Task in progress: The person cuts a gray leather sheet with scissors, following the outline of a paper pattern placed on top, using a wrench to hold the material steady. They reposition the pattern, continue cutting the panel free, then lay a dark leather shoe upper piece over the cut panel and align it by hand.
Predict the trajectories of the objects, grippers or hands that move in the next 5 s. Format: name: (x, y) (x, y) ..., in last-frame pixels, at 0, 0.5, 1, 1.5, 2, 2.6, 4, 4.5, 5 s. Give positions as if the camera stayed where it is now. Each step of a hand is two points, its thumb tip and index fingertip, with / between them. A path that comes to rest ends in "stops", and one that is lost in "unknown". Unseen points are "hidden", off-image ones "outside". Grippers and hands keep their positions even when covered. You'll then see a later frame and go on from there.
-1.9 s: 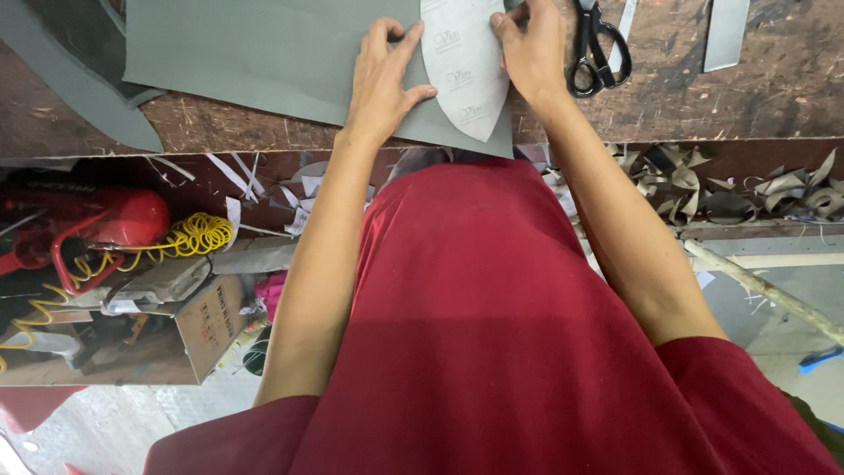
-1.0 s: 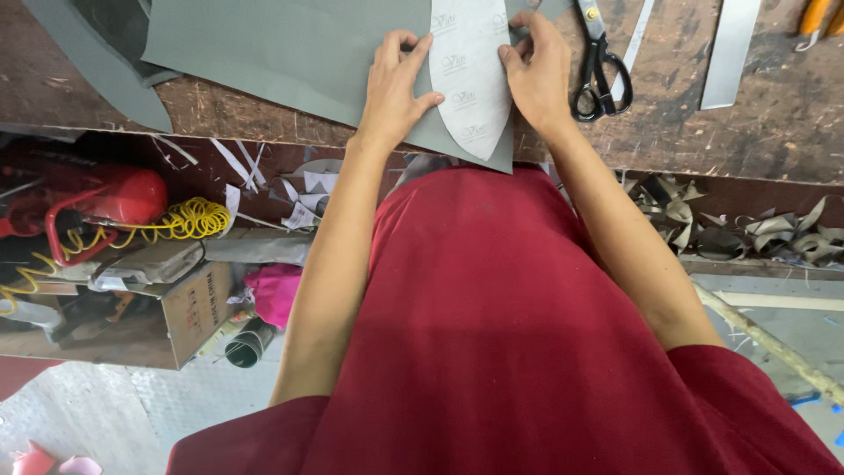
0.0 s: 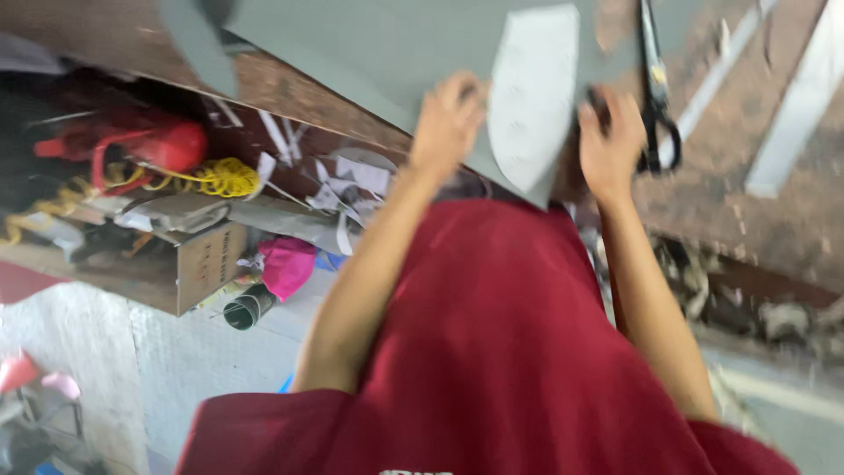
white leaf-shaped paper pattern: (533, 95) (539, 100) outside outside stops
left hand: (483, 119)/(490, 85) (316, 66)/(308, 38) outside outside outside outside outside outside outside
right hand: (589, 110)/(598, 91) (559, 100)/(584, 88) outside outside outside outside outside outside outside

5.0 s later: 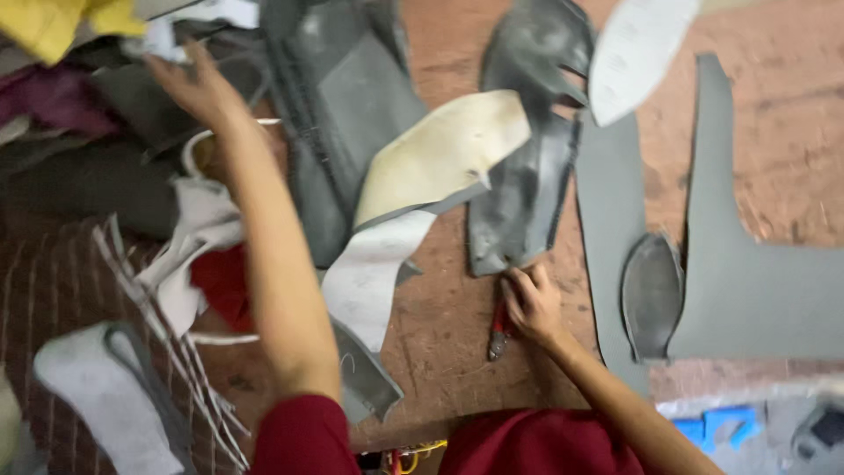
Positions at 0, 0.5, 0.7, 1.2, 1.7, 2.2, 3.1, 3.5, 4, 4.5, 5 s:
dark curved leather panel with two narrow notches: (534, 139) (534, 139) (577, 110) outside outside (789, 289) (760, 280) (804, 286) outside (832, 293) (811, 290)
small dark leaf-shaped leather piece: (651, 296) (651, 296) (651, 296) (651, 296) (651, 296) (651, 296) (651, 296) (651, 296) (651, 296) (651, 296) (629, 288)
long gray leather strip: (613, 224) (613, 224) (613, 224) (613, 224) (613, 224) (613, 224) (613, 224) (613, 224) (613, 224) (613, 224) (595, 235)
left hand: (187, 26)/(169, 32) (524, 54)/(501, 17) (518, 47)/(503, 8) outside (803, 249)/(820, 225) (638, 277)/(626, 251) (649, 309)/(643, 292) (645, 286)/(633, 276) (671, 281)/(651, 262) (657, 278)/(645, 263) (622, 281)/(598, 264)
right hand: (507, 285)/(511, 271) (522, 298)/(527, 289) (566, 329)/(567, 318) (787, 369)/(784, 352) outside outside outside outside outside outside outside

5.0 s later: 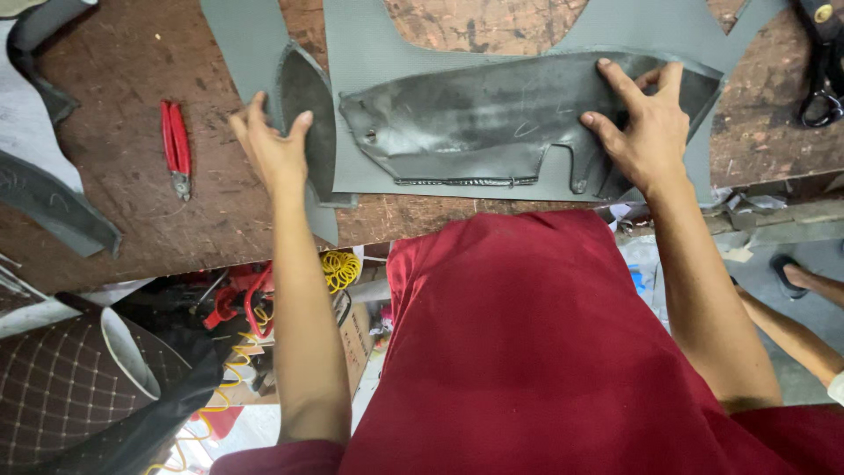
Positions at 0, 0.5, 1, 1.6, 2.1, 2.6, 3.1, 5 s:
dark curved leather panel with two narrow notches: (525, 121) (511, 116) (528, 114) (529, 117) (545, 127) (477, 145) (315, 154) outside
small dark leaf-shaped leather piece: (307, 121) (259, 126) (248, 128) stops
long gray leather strip: (253, 53) (246, 35) stops
left hand: (311, 114)/(262, 92) (237, 109)/(192, 87) (537, 157)/(545, 83) (483, 160)/(458, 94) (509, 96)/(503, 66) (526, 130)/(536, 71) (257, 163)/(271, 116) outside
right hand: (584, 122)/(607, 68) (632, 129)/(665, 70) (636, 170)/(711, 79) (638, 174)/(713, 80) (636, 133)/(691, 77) (508, 183)/(536, 97) (316, 94)/(316, 77) (304, 68)/(296, 40)

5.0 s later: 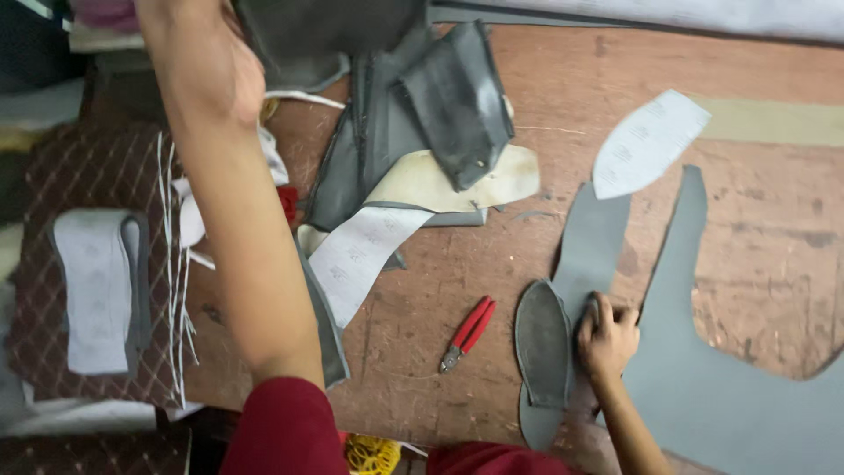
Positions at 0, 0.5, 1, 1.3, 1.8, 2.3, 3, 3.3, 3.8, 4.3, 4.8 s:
dark leather panel with a narrow tab and chalk marks: (336, 29) (706, 341) (778, 434) (753, 418) (763, 413) (727, 399) (716, 393) (758, 409) (761, 413) (742, 410) (743, 410)
left hand: outside (612, 302)/(736, 314) (811, 384)/outside (658, 365)/(666, 345) (666, 353)/(669, 338) (622, 335)/(618, 321) (602, 333)/(600, 330) (625, 343)/(634, 326) (637, 354)/(648, 331) (720, 440)/(725, 391) (590, 386)/(586, 365)
right hand: (589, 310)/(598, 293) (746, 406)/(702, 329) outside outside outside outside outside outside outside outside outside

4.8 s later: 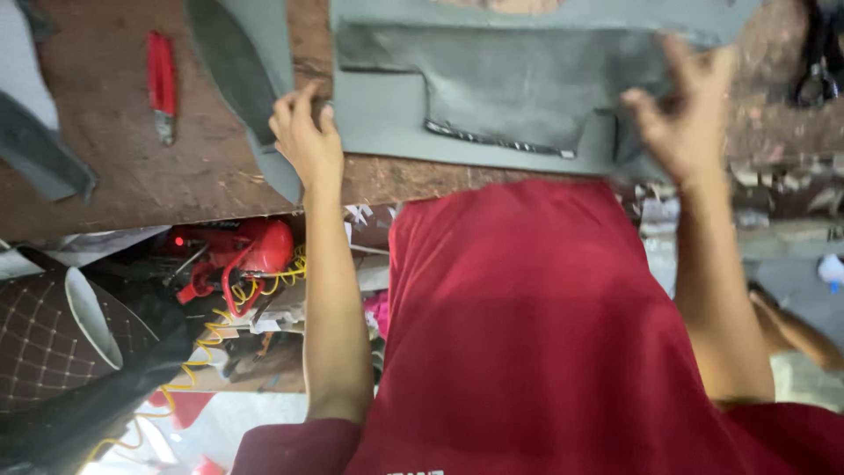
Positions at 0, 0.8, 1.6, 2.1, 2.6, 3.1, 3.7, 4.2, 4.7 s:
dark leather panel with a narrow tab and chalk marks: (514, 86) (522, 84) (535, 81) (535, 81) (521, 69) (519, 76) (518, 84) (519, 83) (512, 83)
steel open-end wrench: hidden (294, 83) (419, 49) (413, 45) (402, 38) stops
left hand: (330, 113)/(313, 88) (299, 111)/(280, 104) (392, 83)/(376, 52) (360, 61)/(349, 43) (340, 35)/outside (347, 42)/(329, 17) (340, 35)/(338, 20) (338, 39)/(337, 16) (625, 147)/(676, 59)
right hand: (624, 99)/(662, 40) (538, 108)/(537, 53) (433, 59)/(429, 41) (412, 57)/(391, 34) (409, 52)/(376, 27) (395, 47)/(373, 25) (574, 129)/(611, 48) (628, 148)/(687, 57) (633, 153)/(697, 48)

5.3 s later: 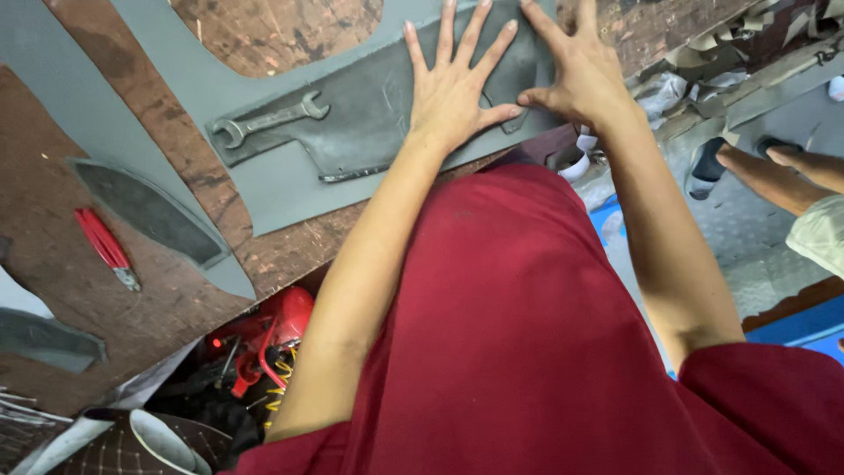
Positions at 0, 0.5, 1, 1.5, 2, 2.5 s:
left hand: (517, 116)/(515, 23) (442, 144)/(438, 84) (414, 155)/(404, 112) (392, 187)/(378, 154) (370, 180)/(351, 151) (524, 93)/outside
right hand: (527, 105)/(528, 3) (528, 111)/(532, 4) (526, 109)/(534, 1) (530, 110)/outside (547, 97)/(571, 14) (562, 68)/(577, 17)

